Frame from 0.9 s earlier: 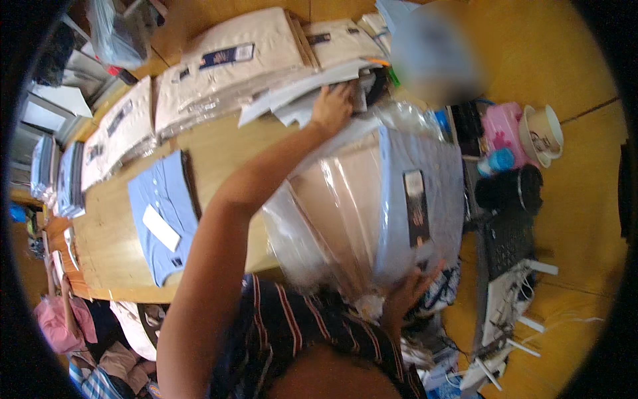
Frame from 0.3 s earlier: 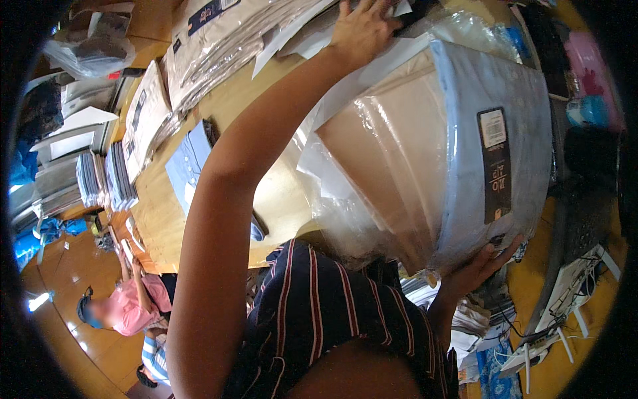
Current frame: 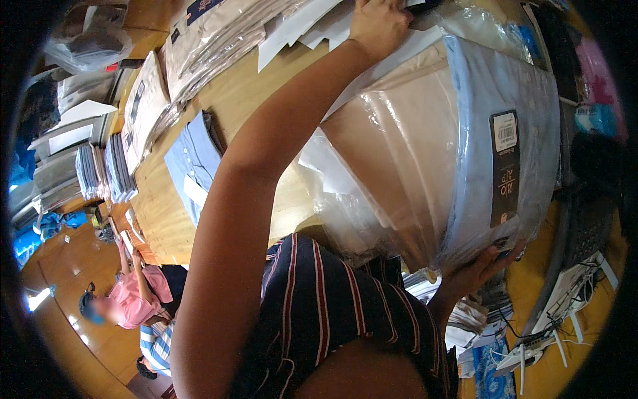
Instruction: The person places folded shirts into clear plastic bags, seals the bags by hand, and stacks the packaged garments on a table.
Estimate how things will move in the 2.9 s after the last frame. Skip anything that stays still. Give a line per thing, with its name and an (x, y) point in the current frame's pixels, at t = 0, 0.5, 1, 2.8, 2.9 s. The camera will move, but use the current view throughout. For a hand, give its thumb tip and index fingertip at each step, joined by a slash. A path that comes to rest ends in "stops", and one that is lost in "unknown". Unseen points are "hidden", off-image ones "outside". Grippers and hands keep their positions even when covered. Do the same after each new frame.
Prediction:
black thread snips: hidden hidden outside (212, 239) (213, 239)
left hand: (404, 21)/outside (394, 10)/outside (412, 15)/(407, 10) (222, 245)/(215, 246) (222, 246)/(216, 247)
right hand: (498, 248)/(522, 239) (497, 254)/(520, 240) (491, 238)/(516, 231) (214, 243)/(207, 232) (216, 243)/(209, 233)

